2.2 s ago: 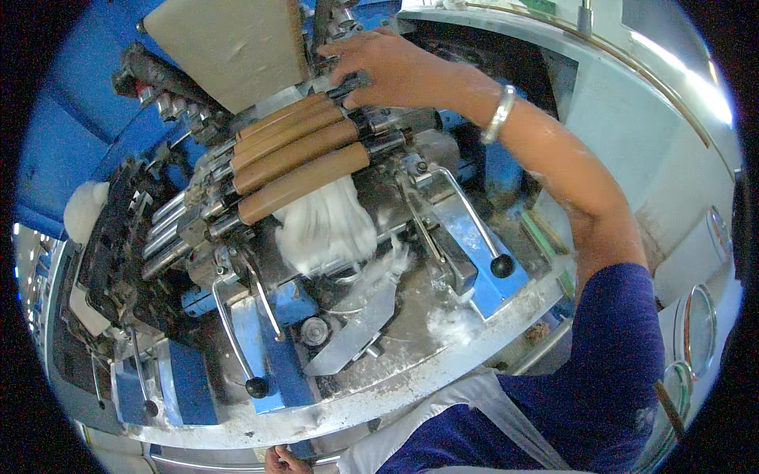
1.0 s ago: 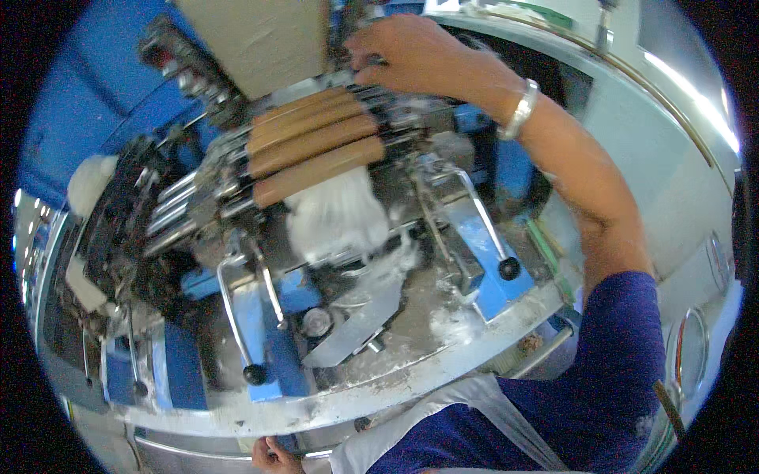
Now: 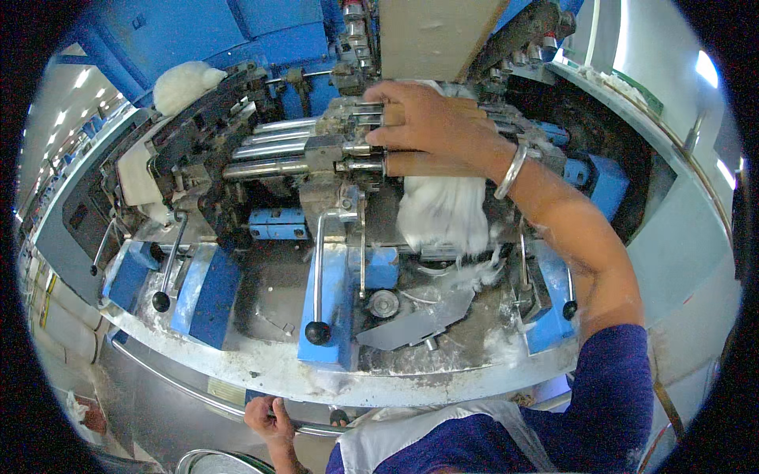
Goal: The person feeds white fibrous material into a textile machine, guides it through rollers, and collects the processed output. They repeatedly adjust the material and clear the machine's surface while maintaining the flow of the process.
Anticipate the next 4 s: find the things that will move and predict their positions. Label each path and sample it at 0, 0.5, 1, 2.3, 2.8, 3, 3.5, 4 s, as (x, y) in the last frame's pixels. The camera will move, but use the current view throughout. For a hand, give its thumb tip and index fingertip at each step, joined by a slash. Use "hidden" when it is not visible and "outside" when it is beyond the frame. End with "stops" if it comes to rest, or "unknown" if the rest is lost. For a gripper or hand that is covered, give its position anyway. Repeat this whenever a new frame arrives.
chrome lever with black knob: (319, 276) (319, 276) (319, 276) (319, 276) (319, 276) (319, 276) (275, 174) (293, 148)
dark metal roller pressure arm: (356, 41) (356, 41) (356, 41) (357, 70) (356, 83) (356, 91) (353, 125) (348, 132)
metal latch hook loop: (362, 251) (362, 251) (362, 251) (362, 251) (362, 251) (362, 251) (340, 148) (350, 171)
left hand: (278, 398)/(276, 407) (215, 354)/(201, 339) (358, 174)/(358, 156) (349, 91)/(351, 74) (305, 85)/(310, 77) (272, 123)/(282, 110) (186, 159)/(250, 103) (209, 41)/(225, 22)
right hand: (374, 148)/(375, 125) (486, 85)/(479, 83) (533, 130)/(537, 128) (359, 38)/(364, 10) (309, 169)/(297, 99) (321, 200)/(305, 141) (336, 202)/(373, 193) (491, 180)/(503, 175)

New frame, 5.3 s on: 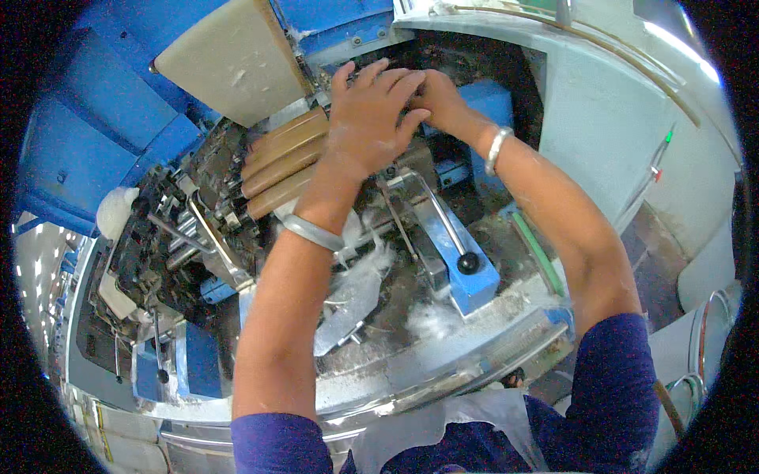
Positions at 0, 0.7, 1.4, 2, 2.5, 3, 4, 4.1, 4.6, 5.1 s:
wad of white cotton fibre: (353, 231) (353, 231) (353, 231) (353, 231) (353, 231) (353, 231) (317, 211) (312, 210) (307, 221) (337, 261)
chrome lever with black knob: (173, 231) (173, 231) (173, 231) (177, 241) (197, 293) (217, 309) stops
chrome lever with black knob: (442, 214) (449, 203) (402, 98) (392, 121) (427, 191) (442, 199) stops
dark metal roller pressure arm: (401, 95) (355, 117) stops
metal latch hook loop: (402, 231) (402, 213) (369, 134) (373, 149) stops
left hand: (425, 111)/(419, 79) (415, 258)/(406, 236) (371, 133)/(357, 133) (167, 179)/(171, 200) (180, 281)/(202, 299) (241, 431)/(236, 423) (297, 436)/(256, 419) stops
right hand: (399, 97)/(395, 85) (444, 184)/(429, 202) (446, 45)/(407, 83) (340, 94)/(388, 130) (416, 240)/(457, 248) (426, 329)/(417, 310) (339, 186)/(337, 179) (320, 183)/(315, 180) (301, 188)/(288, 197) (321, 249)/(312, 251)

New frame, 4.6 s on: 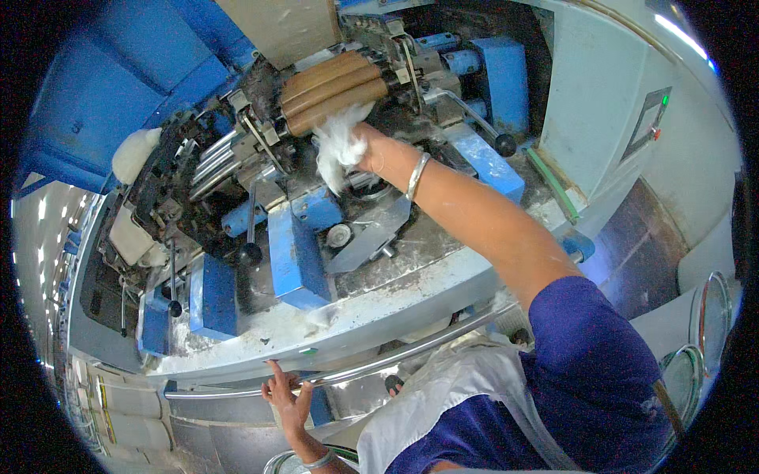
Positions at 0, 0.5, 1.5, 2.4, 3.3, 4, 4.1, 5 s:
wad of white cotton fibre: (340, 145) (375, 171) (522, 393) (407, 358) (432, 262) (422, 260) (425, 259) (433, 307)
tapered white cotton sliver end: hidden hidden hidden hidden (367, 165) (368, 160) (369, 160) (335, 154)
left hand: (313, 383)/(270, 362) (317, 384)/(270, 363) (317, 383)/(275, 355) (397, 365)/(394, 326) (331, 242)/(306, 190) (325, 207)/(313, 173) (303, 187)/(317, 183) (323, 114)/(333, 123)
right hand: (334, 117)/(322, 124) (358, 163)/(347, 167) (556, 362)/(530, 345) (447, 201)/(438, 174) (394, 225)/(380, 232) (381, 226)/(380, 225) (382, 229)/(381, 223) (440, 322)/(431, 298)

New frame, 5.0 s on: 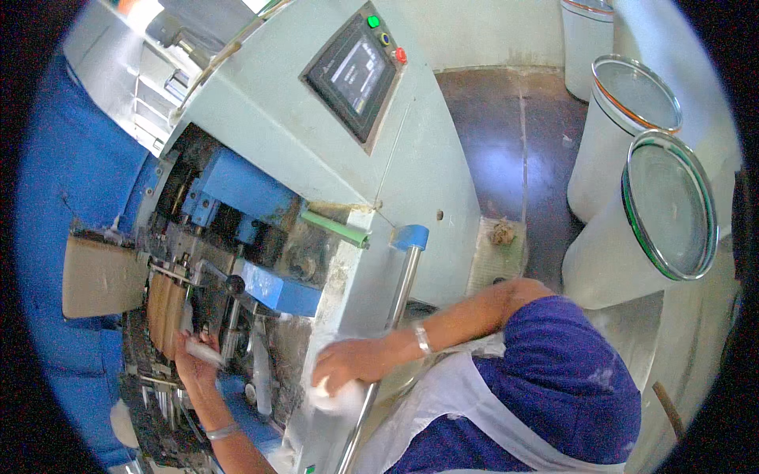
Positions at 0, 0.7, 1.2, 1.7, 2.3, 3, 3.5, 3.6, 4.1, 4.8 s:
tapered white cotton sliver end: (202, 348) (213, 356) (213, 344) (218, 339) (215, 333) (209, 344) (204, 364) (177, 345) hidden hidden
left hand: (173, 332)/(182, 333) (192, 336)/(199, 335) (199, 333)/(211, 328) (204, 330)/(218, 321) (204, 325)/(221, 316) (177, 336)/(209, 315) (174, 353)/(189, 330) (172, 362)/(200, 336) (142, 362)/(147, 325) (161, 348)/(163, 330)
right hand: (354, 397)/(329, 390) (434, 363)/(428, 361) (445, 347)/(441, 347) (91, 231)/(93, 214) (88, 347)/(96, 340) (158, 318)/(125, 322) (193, 360)/(188, 364) (173, 342)/(175, 341) (148, 359)/(144, 339) (135, 316)/(138, 291)

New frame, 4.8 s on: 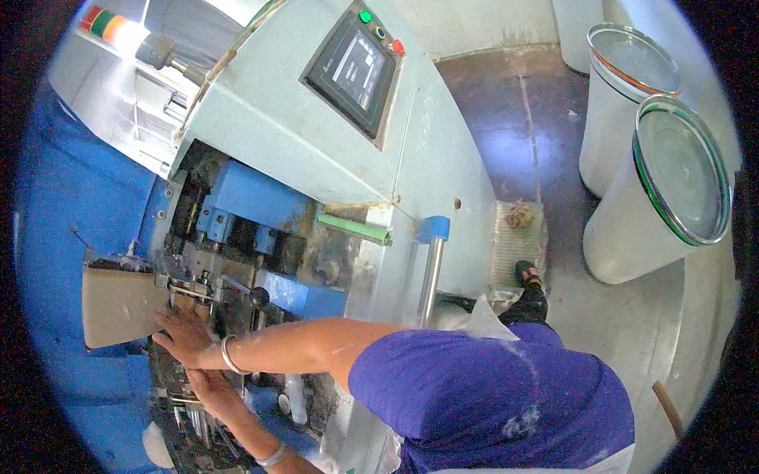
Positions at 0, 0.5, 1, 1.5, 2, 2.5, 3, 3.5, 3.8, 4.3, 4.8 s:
grey metal funnel guide plate: (295, 397) (295, 397) (295, 397) (295, 397) (295, 397) (299, 380) (298, 375) (295, 373) (278, 375) (258, 364) (269, 372)
tapered white cotton sliver end: hidden hidden (223, 363) (232, 361) (240, 357) (242, 359) (241, 358) (237, 352) (229, 348) (225, 343) (228, 335)
left hand: (190, 371)/(191, 352) (195, 367)/(198, 366) (230, 381)/(234, 374) (262, 375)/(266, 376) (318, 415)/(300, 418) (308, 411)/(285, 406) (266, 407)/(271, 402) (247, 412)/(272, 409) (234, 413)/(257, 415) (213, 394)/(234, 400) (216, 393)/(237, 403)
right hand: (161, 341)/(161, 316) (186, 355)/(184, 345) (226, 367)/(224, 364) (219, 359)/(223, 357) (221, 351)/(228, 349) (222, 355)/(229, 351) (222, 355)/(229, 353) (218, 348)/(225, 347) (211, 342)/(217, 343) (212, 341)/(217, 341) (211, 330)/(208, 322)

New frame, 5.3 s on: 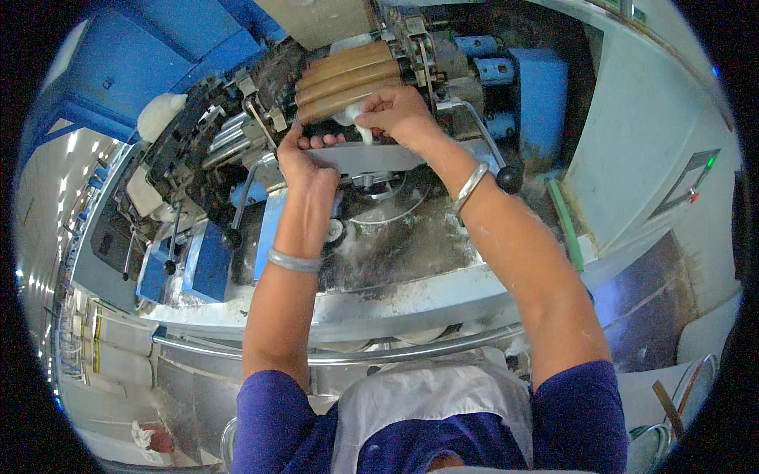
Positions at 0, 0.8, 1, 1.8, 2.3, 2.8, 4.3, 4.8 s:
grey metal funnel guide plate: (363, 159) (364, 119) (365, 116) (366, 108) (366, 105) (377, 91) (359, 117) (358, 118)
tapered white cotton sliver end: (362, 126) (344, 101) (345, 100) (362, 150) (369, 143) (366, 129) (355, 109) (355, 109)
left hand: (295, 121)/(301, 142) (286, 100)/(293, 114) (288, 98)/(295, 114) (288, 99)/(293, 109) (291, 98)/(297, 106) (308, 79)/(335, 83) (287, 139)/(321, 141) (268, 339)/(264, 335)
right hand: (358, 122)/(363, 112) (363, 156)/(369, 153) (356, 150)/(359, 153) (374, 202)/(385, 200) (369, 137)/(379, 135) (386, 118)/(388, 114) (400, 84)/(390, 104) (403, 88)/(393, 106)

